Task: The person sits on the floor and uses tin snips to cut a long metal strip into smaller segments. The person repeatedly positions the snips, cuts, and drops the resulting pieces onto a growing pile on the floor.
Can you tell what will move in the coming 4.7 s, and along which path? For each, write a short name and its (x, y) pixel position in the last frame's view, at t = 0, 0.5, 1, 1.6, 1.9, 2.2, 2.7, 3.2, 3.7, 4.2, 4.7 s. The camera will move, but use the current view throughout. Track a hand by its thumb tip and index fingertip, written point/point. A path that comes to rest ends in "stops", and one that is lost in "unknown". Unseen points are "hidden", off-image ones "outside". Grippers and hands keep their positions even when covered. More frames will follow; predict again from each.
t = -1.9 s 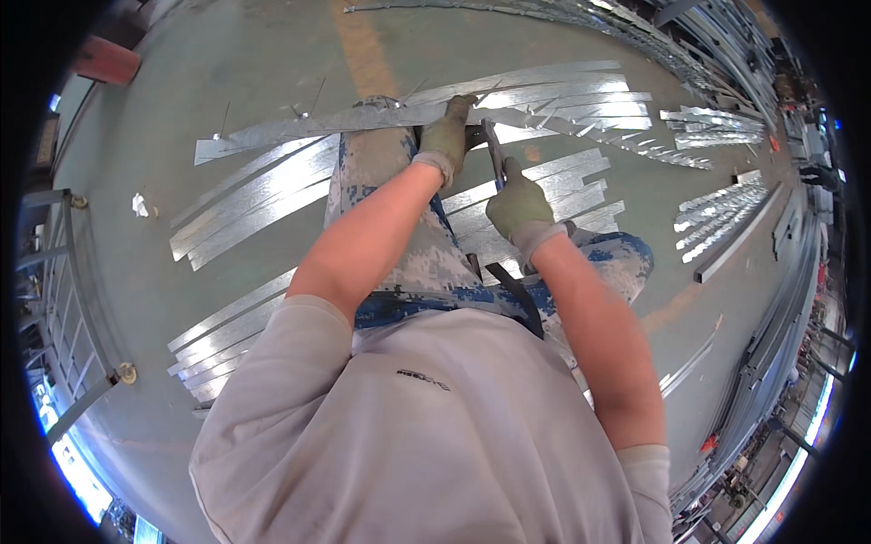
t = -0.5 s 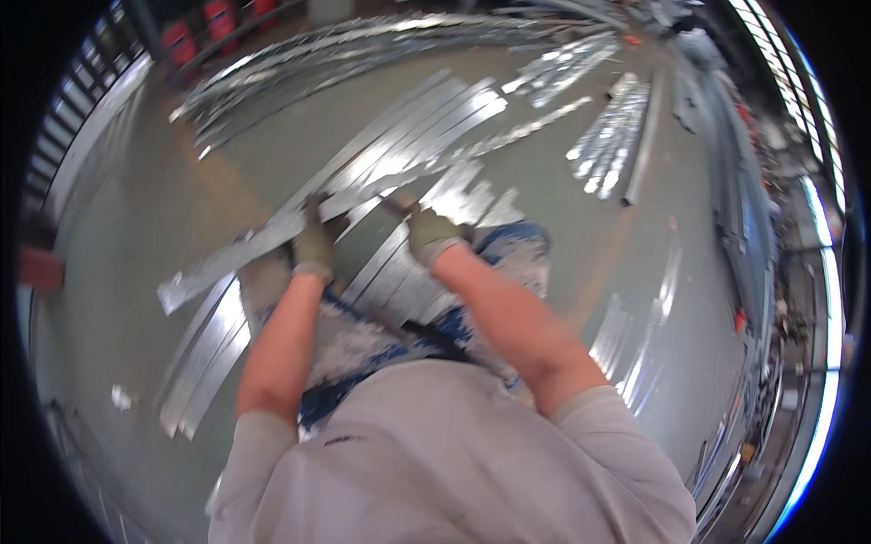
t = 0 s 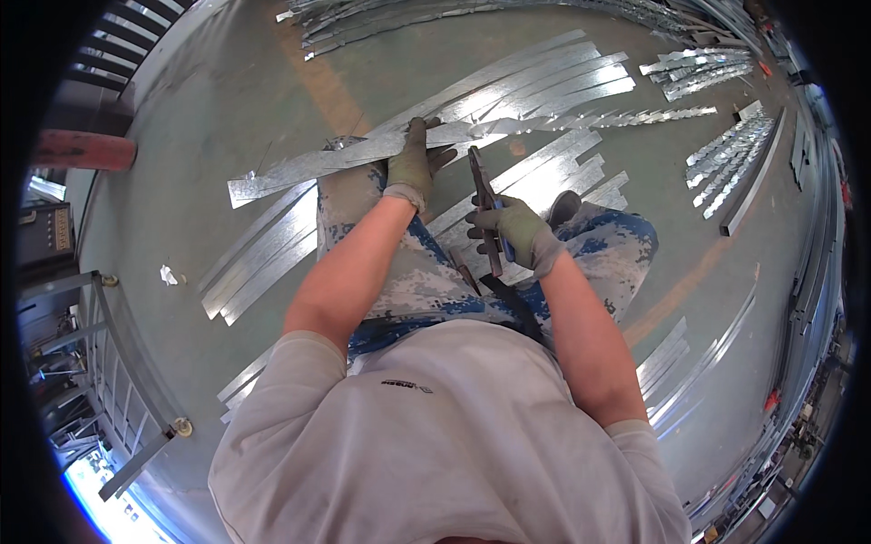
tin snips with blue handle: (486, 201) (486, 191) (487, 191) (491, 174) (499, 176) (479, 207) (461, 204) (456, 201) (457, 202) (467, 191) (474, 161)
left hand: (415, 120)/(436, 120) (413, 121)/(431, 122) (416, 122)/(435, 124) (417, 122)/(435, 126) (400, 127)/(424, 131) (391, 125)/(422, 127) (393, 123)/(423, 124) (394, 125)/(422, 126) (394, 129)/(419, 131) (399, 126)/(424, 125) (430, 114)/(457, 128)
right hand: (472, 219)/(475, 208) (471, 206)/(473, 198) (476, 204)/(469, 187) (496, 200)/(503, 186) (500, 199)/(506, 190) (471, 224)/(469, 213) (451, 221)/(450, 208) (446, 217)/(447, 210) (447, 227)/(447, 216) (463, 216)/(467, 188) (493, 193)/(510, 167)

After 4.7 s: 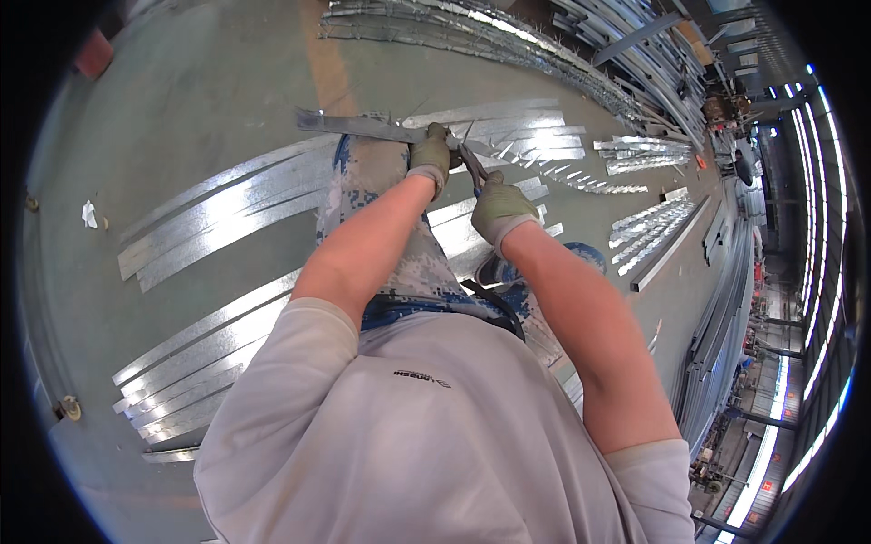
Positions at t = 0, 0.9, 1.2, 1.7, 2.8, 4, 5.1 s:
long shiny metal strip: (490, 152) (517, 159) (518, 159) (511, 154) (511, 153) (536, 160) (526, 160)
tin snips with blue handle: (475, 170) (487, 182) (475, 189) (463, 207) (470, 200) (474, 186) (468, 213)
left hand: (438, 120)/(452, 141) (428, 155)/(423, 128) (426, 154)/(424, 130) (423, 117)/(434, 127) (426, 119)/(437, 129) (415, 125)/(417, 123) (414, 111)/(432, 126)
right hand: (489, 200)/(502, 183) (500, 207)/(501, 196) (486, 212)/(493, 201) (458, 229)/(452, 218) (464, 213)/(457, 201) (478, 209)/(478, 203) (460, 229)/(457, 222)

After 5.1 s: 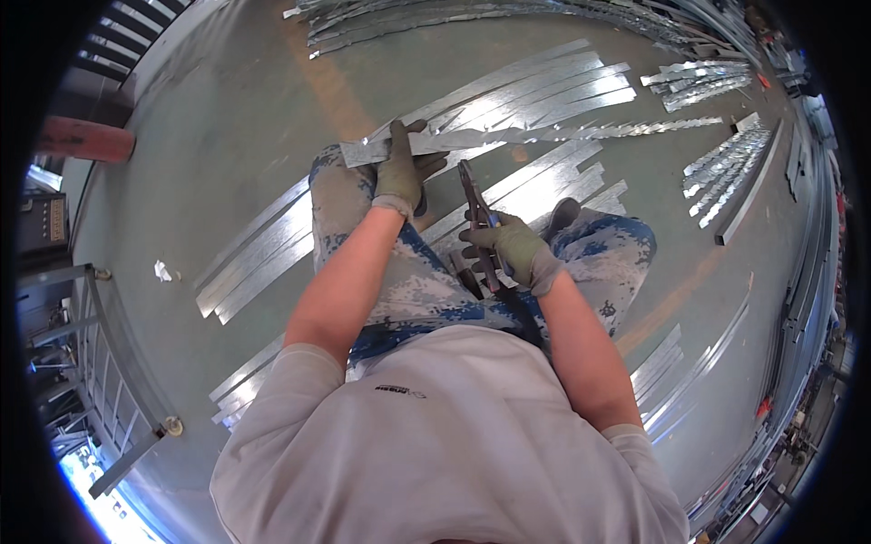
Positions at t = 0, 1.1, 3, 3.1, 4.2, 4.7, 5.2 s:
tin snips with blue handle: (478, 214) (464, 203) (485, 171) (481, 172) (462, 209) stops
left hand: (392, 121)/(425, 125) (400, 131)/(419, 130) (405, 127)/(417, 122) (405, 132)/(417, 123) (411, 162)/(415, 131) (418, 167)/(416, 133) (416, 172)/(423, 130)
right hand: (468, 235)/(471, 224) (452, 225)/(455, 215) (500, 196)/(504, 186) (498, 200)/(504, 187) (450, 224)/(447, 210) (452, 227)/(454, 215) (438, 226)/(444, 214)

